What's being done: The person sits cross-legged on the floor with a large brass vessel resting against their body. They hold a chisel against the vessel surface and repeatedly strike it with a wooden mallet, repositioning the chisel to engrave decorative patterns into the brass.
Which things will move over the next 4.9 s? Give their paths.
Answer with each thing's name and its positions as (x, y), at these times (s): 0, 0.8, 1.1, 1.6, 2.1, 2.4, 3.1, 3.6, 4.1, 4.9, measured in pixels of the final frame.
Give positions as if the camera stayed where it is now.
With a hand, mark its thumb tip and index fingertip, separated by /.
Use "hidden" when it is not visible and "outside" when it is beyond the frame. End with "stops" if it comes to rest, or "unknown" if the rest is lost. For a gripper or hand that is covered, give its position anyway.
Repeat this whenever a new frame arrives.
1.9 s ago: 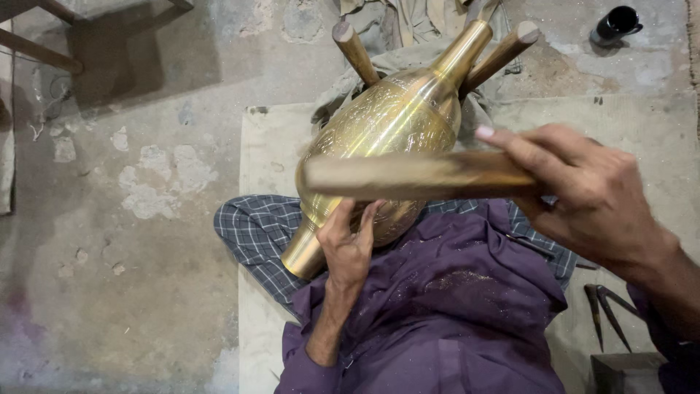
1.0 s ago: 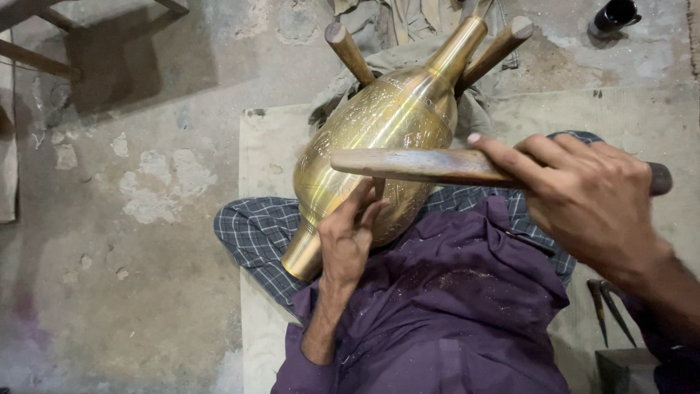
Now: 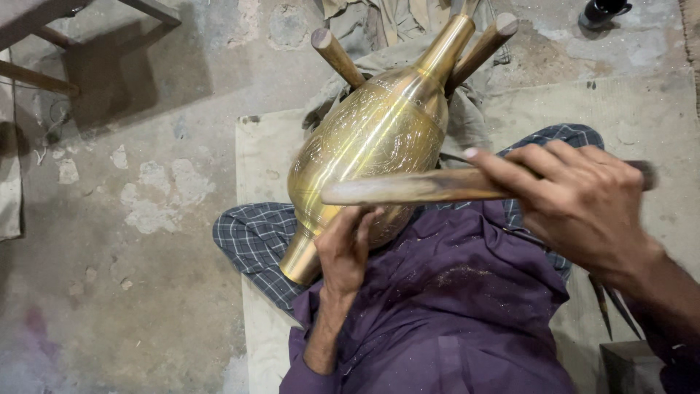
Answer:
flat wooden mallet: (487, 184) (497, 200) (477, 214) (503, 181) (492, 216) (535, 214) (505, 196) (507, 193) (485, 216) (540, 225)
small engraving chisel: hidden hidden hidden (416, 197) (426, 203) (426, 201) (399, 192) (403, 196) (418, 202) (431, 210)
left hand: (374, 216)/(370, 204) (366, 223)/(363, 217) (365, 225)/(365, 214) (389, 216)/(413, 194) (391, 210)/(419, 196) (393, 213)/(421, 188) (390, 212)/(395, 180) (392, 215)/(399, 183) (388, 214)/(416, 196) (400, 218)/(427, 197)
right hand: (510, 175)/(481, 156) (517, 187)/(481, 174) (510, 188)/(483, 171) (516, 221)/(525, 181) (489, 247)/(500, 229) (490, 244)/(510, 225) (511, 227)/(522, 201) (517, 229)/(512, 190) (505, 247)/(506, 217) (495, 246)/(511, 232)

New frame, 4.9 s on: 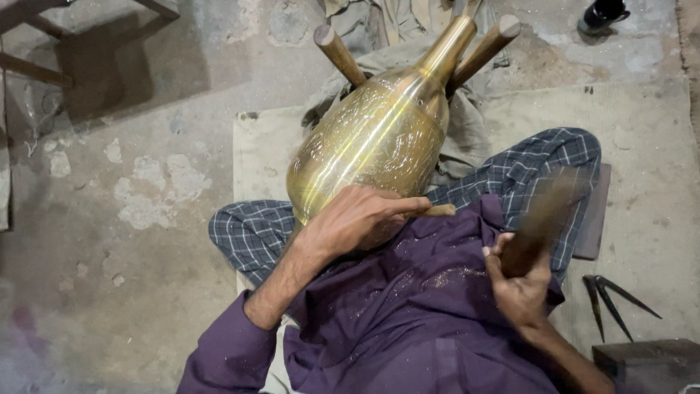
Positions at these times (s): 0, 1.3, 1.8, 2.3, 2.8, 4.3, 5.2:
large engraved brass vase: (369, 152) (369, 152) (369, 152) (369, 152) (369, 152) (406, 171) (397, 169)
flat wooden mallet: (536, 228) (505, 219) (512, 215) (509, 217) (484, 249) (489, 279) (489, 279)
small engraving chisel: (429, 211) hidden (378, 205) (382, 205) (249, 172) (328, 199) (309, 203)
left hand: (397, 219)/(425, 198) (378, 222)/(384, 206) (378, 220)/(377, 197) (382, 219)/(383, 198) (275, 179)/(253, 168) (340, 192)/(349, 188) (317, 194)/(331, 198)
right hand: (491, 248)/(507, 234) (539, 226)/(494, 212) (536, 228)/(507, 192) (533, 229)/(514, 199) (507, 290)/(499, 241) (469, 180)/(464, 144) (457, 168)/(453, 145)

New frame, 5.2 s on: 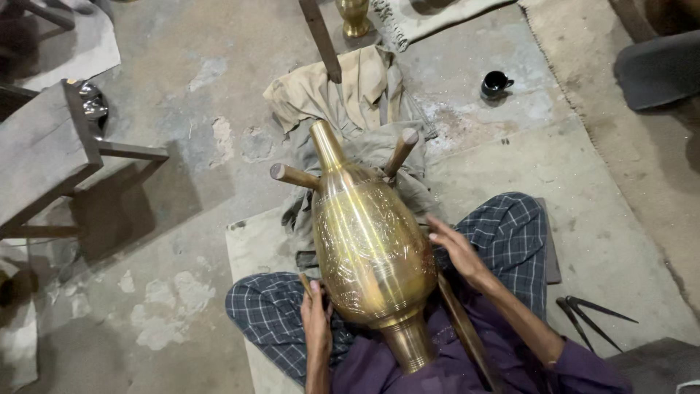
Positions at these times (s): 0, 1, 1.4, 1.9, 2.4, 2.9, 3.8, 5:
large engraved brass vase: (372, 245) (379, 244) (377, 247) (383, 258) (390, 257) stops
flat wooden mallet: (465, 332) (465, 332) (465, 332) (465, 332) (465, 332) (476, 347) (536, 281) (512, 267)
small engraving chisel: (307, 287) (318, 274) (313, 248) (322, 256) (331, 260) (319, 262) (386, 226) (414, 235)
left hand: (312, 278)/(327, 277) (323, 261)/(336, 255) (316, 234)/(331, 238) (326, 245)/(334, 241) (332, 251)/(350, 244) (320, 256)/(333, 265) (394, 249)/(379, 210) (413, 257)/(415, 224)
right hand: (426, 228)/(418, 207) (396, 330)/(409, 288) (391, 329)/(404, 291) (408, 347)/(413, 311) (424, 359)/(440, 315) (449, 331)/(451, 315) (559, 317)/(556, 275) (508, 287)/(496, 241)

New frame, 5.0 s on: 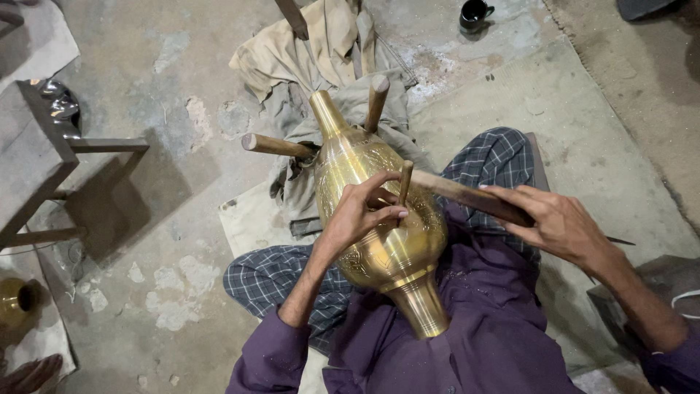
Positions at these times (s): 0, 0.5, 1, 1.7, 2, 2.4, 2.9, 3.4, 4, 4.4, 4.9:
flat wooden mallet: (498, 207) (519, 177) (513, 174) (511, 189) (519, 180) (516, 198) (522, 193) (525, 184) (515, 212) stops
small engraving chisel: (404, 189) (407, 192) (408, 191) (417, 197) (420, 197) (420, 199) (421, 202) (423, 205) (426, 208) (428, 213) (429, 213)
left hand: (405, 212)/(403, 179) (406, 212)/(406, 178) (406, 214)/(407, 179) (410, 216)/(417, 182) (414, 217)/(420, 183) (413, 220)/(420, 183) (411, 223)/(419, 188) (413, 225)/(423, 192) (416, 229)/(427, 196) (417, 233)/(430, 199) (415, 233)/(429, 202)
right hand: (504, 228)/(489, 185) (527, 205)/(505, 154) (526, 205)/(506, 154) (528, 219)/(514, 165) (525, 225)/(518, 168) (527, 226)/(521, 177) (526, 227)/(521, 175) (526, 230)/(522, 181) (524, 231)/(520, 188) (532, 238)/(522, 189) (529, 236)/(519, 190)

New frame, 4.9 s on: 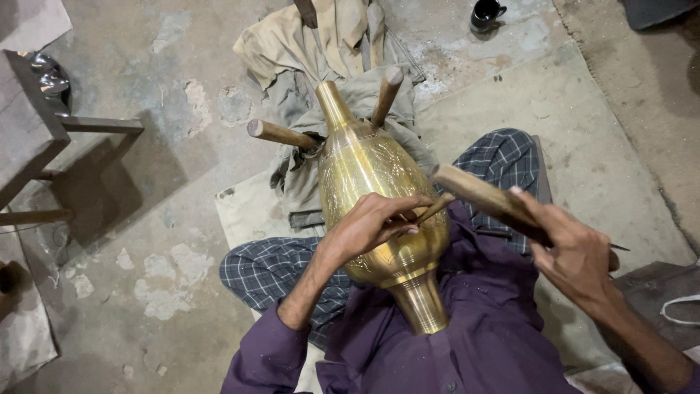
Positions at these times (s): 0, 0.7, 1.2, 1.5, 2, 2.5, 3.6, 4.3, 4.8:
flat wooden mallet: (520, 216) (512, 217) (516, 214) (533, 202) (533, 208) (522, 216) (525, 211) (526, 224) (527, 218)
small engraving chisel: (432, 210) (433, 216) (432, 218) (432, 220) (431, 223) (428, 222) (420, 228) (417, 235) (414, 230)
left hand: (417, 230)/(432, 199) (413, 231)/(433, 203) (411, 234)/(432, 206) (410, 235)/(429, 208) (408, 238)/(426, 209) (408, 241)/(425, 212) (402, 244)/(417, 217) (396, 251)/(415, 228) (396, 250)/(407, 224)
right hand: (527, 238)/(520, 192) (524, 237)/(518, 194) (532, 233)/(526, 194) (527, 238)/(524, 193) (522, 232)/(524, 195) (527, 233)/(516, 217) (532, 223)/(524, 187) (531, 230)/(523, 203) (539, 226)/(520, 192)

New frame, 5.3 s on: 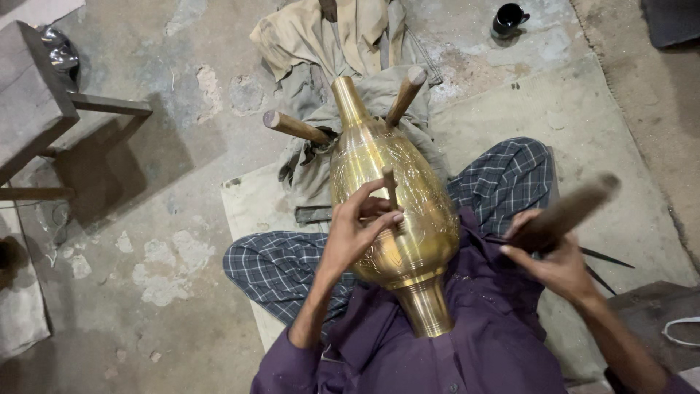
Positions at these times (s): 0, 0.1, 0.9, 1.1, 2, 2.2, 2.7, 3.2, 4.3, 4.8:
flat wooden mallet: (558, 219) (537, 231) (517, 179) (530, 166) (512, 199) (509, 202) (509, 204) (525, 194) (546, 198) (545, 185)
small engraving chisel: (393, 196) (397, 192) (427, 195) (429, 196) (438, 204) (439, 206) (436, 207) (434, 204) (439, 216) (438, 217)
left hand: (395, 215)/(387, 183) (401, 212)/(393, 177) (421, 220)/(425, 183) (422, 220)/(428, 184) (428, 226)/(438, 191) (428, 225)/(440, 193) (426, 228)/(438, 196) (421, 227)/(434, 192) (421, 235)/(438, 207) (420, 235)/(436, 205)
right hand: (505, 253)/(515, 225) (488, 253)/(493, 234) (510, 226)/(515, 189) (515, 222)/(525, 186) (520, 225)/(526, 195) (522, 230)/(526, 199) (523, 229)/(527, 198) (520, 229)/(534, 202) (524, 231)/(532, 204) (519, 231)/(525, 206)

